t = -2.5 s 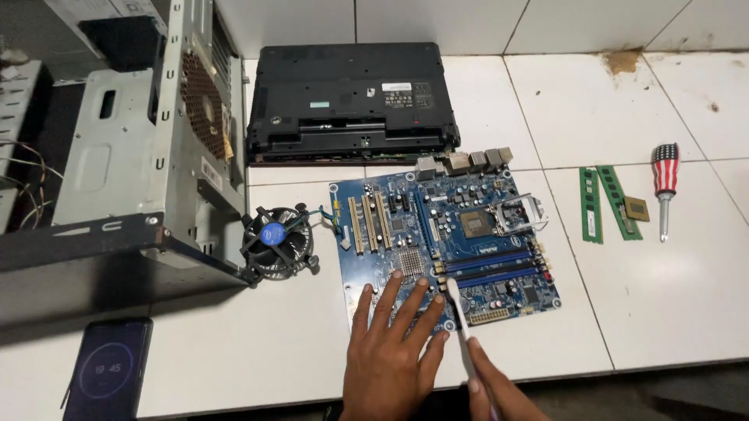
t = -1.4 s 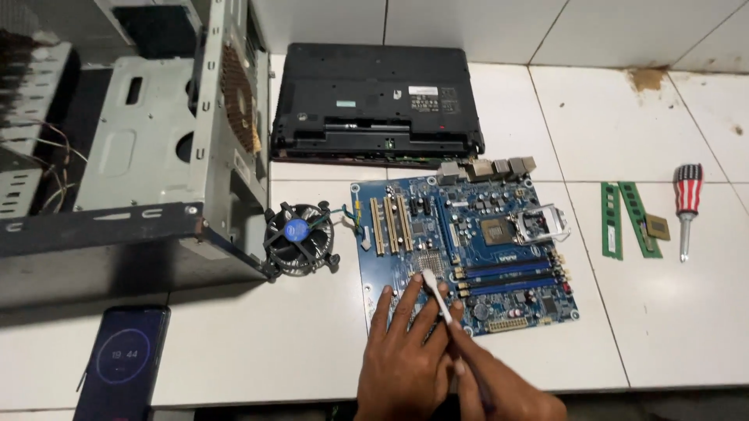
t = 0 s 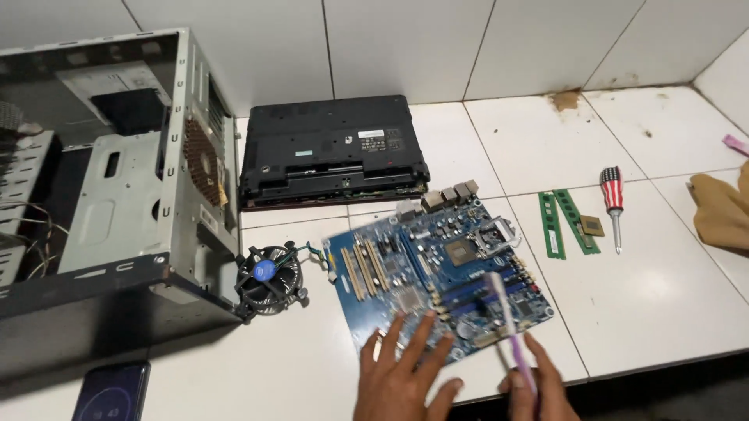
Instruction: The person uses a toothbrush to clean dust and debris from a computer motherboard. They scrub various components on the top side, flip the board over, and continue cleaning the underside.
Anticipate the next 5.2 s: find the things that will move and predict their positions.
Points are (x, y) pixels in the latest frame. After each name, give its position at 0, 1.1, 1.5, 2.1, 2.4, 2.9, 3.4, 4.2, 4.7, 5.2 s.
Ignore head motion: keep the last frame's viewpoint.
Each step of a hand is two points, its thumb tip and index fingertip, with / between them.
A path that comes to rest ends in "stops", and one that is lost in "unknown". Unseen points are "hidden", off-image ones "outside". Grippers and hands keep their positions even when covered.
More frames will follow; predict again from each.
blue computer motherboard: (435, 278) (451, 282) (413, 254) (413, 244) stops
white and purple toothbrush: (513, 333) (554, 259) (479, 194) (481, 295) (465, 298) (466, 314) (454, 306) (439, 294) (465, 303) (466, 298)
left hand: (461, 382)/(449, 335) (366, 298)/(363, 299) (348, 283)/(339, 286) (385, 312)/(343, 279) (424, 324)/(380, 276) (425, 323)/(380, 276) (428, 325)/(358, 279) stops
right hand: (520, 374)/(530, 335) (528, 274)/(542, 271) (466, 216)/(473, 213) (493, 331)/(494, 291) (482, 327)/(471, 300) (479, 360)/(474, 320) (468, 336)/(458, 307) (448, 327)/(442, 296) (482, 314)/(471, 288) (480, 329)/(473, 297)

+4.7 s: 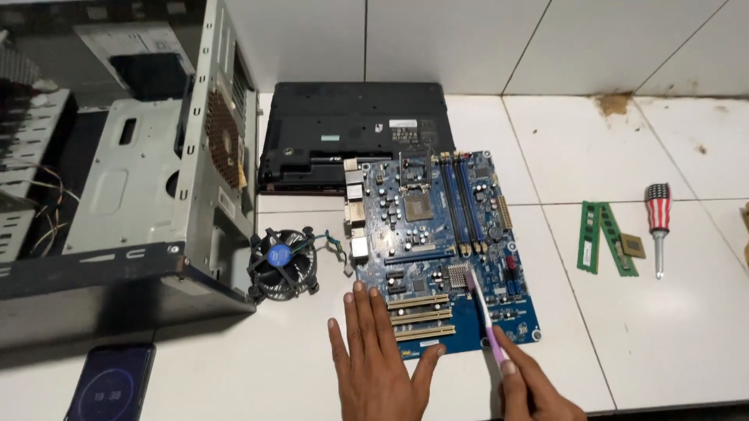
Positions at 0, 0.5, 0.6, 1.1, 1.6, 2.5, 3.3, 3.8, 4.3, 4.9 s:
white and purple toothbrush: (488, 325) (488, 318) (500, 333) (503, 310) (463, 342) (493, 277) (519, 279) (479, 337) (467, 313) (454, 355)
right hand: (507, 340)/(497, 309) (502, 354)/(496, 318) (518, 379)/(509, 326) (549, 346)/(521, 306) (468, 390)/(463, 359) (530, 283)/(513, 271) (553, 291)/(534, 276) (479, 379)/(481, 341) (471, 349)/(474, 326) (467, 398)/(461, 366)

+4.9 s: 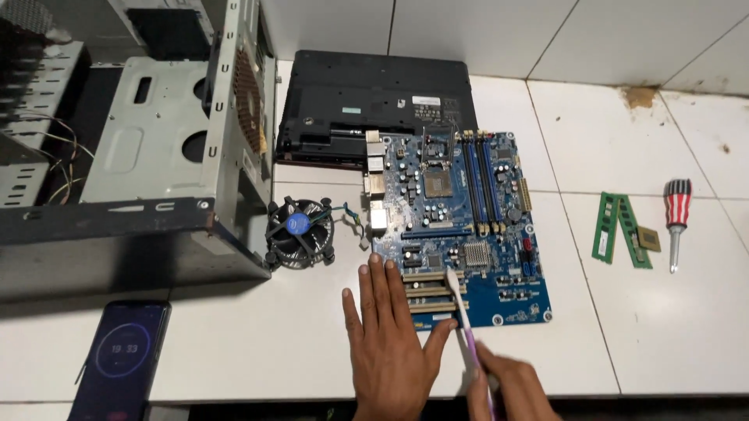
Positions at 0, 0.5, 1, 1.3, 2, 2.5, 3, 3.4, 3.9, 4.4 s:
white and purple toothbrush: (468, 330) (440, 337) (444, 355) (481, 354) (429, 346) (412, 350) (478, 366) (478, 350) (486, 335) (480, 338)
left hand: (456, 320)/(391, 261) (428, 328)/(388, 268) (429, 328)/(390, 268) (429, 327)/(392, 268) (419, 328)/(392, 268) (428, 327)/(393, 269) stops
right hand: (479, 371)/(475, 340) (451, 377)/(444, 347) (457, 394)/(453, 371) (478, 398)/(480, 372) (439, 391)/(435, 366) (415, 383)/(406, 352) (488, 402)/(488, 376) (491, 385)/(491, 357) (498, 369)/(492, 348) (487, 371)/(487, 348)

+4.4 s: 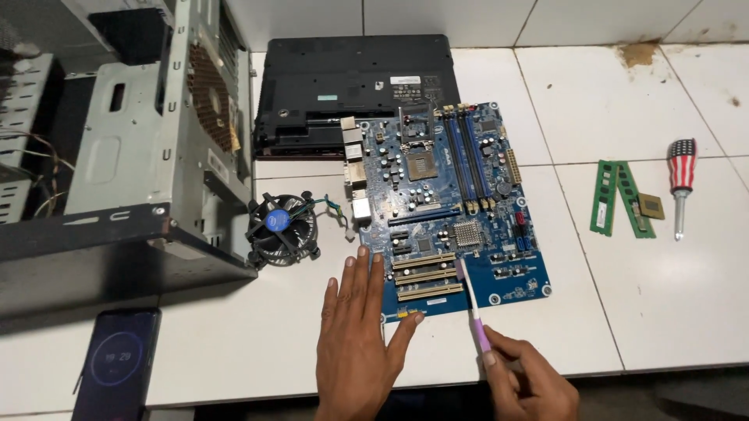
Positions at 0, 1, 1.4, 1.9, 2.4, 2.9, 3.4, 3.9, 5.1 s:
white and purple toothbrush: (476, 319) (454, 316) (474, 314) (484, 312) (468, 308) (463, 310) (432, 307) (404, 327) (468, 249)
left hand: (420, 314)/(379, 255) (404, 322)/(377, 257) (400, 324)/(377, 256) (394, 324)/(377, 256) (392, 324)/(377, 257) (394, 323)/(378, 257) (394, 325)/(377, 256) (396, 323)/(364, 259) (395, 324)/(369, 257)
right hand: (484, 353)/(483, 329) (496, 344)/(467, 308) (520, 332)/(488, 304) (527, 330)/(502, 303) (520, 343)/(486, 306) (491, 343)/(471, 310) (460, 336)/(438, 305) (407, 367)/(412, 346) (504, 278)/(490, 246)

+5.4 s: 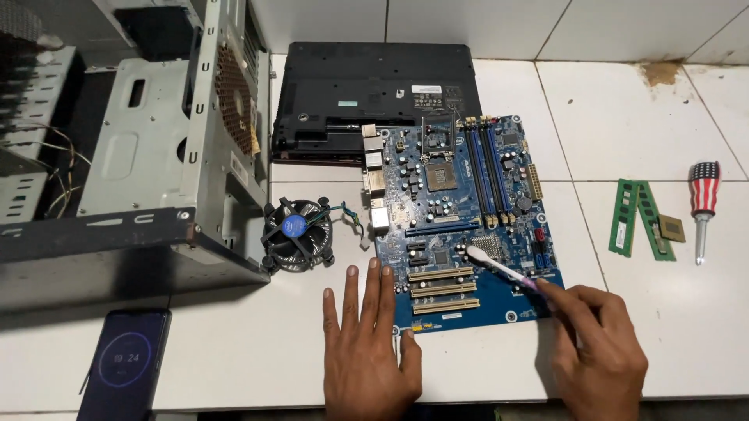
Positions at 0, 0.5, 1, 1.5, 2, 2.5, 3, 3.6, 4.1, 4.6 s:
white and purple toothbrush: (524, 281) (513, 281) (493, 298) (495, 304) (520, 293) (518, 292) (553, 232) (543, 256) (540, 278) (515, 289)
right hand: (561, 312)/(546, 279) (530, 322)/(531, 288) (488, 337)/(495, 306) (510, 345)/(504, 322) (533, 341)/(533, 307) (532, 334)/(531, 306) (593, 243)/(573, 227) (579, 269)/(557, 252) (578, 309)/(564, 278) (526, 324)/(524, 298)

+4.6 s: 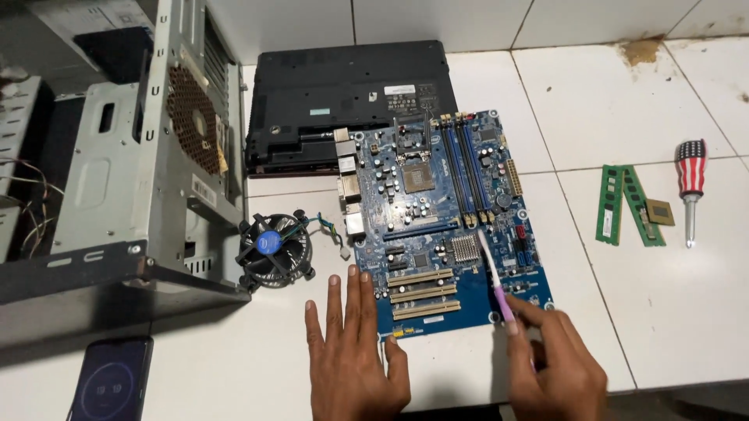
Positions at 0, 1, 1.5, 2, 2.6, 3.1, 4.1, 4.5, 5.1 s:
white and purple toothbrush: (497, 288) (524, 326) (561, 339) (544, 326) (546, 289) (543, 254) (563, 293) (568, 245) (552, 220)
right hand: (511, 323)/(508, 296) (535, 365)/(529, 341) (574, 377)/(579, 352) (552, 365)/(553, 343) (556, 318)/(555, 296) (565, 285)/(556, 254) (570, 326)/(580, 297) (585, 278)/(588, 248) (588, 246)/(573, 217)

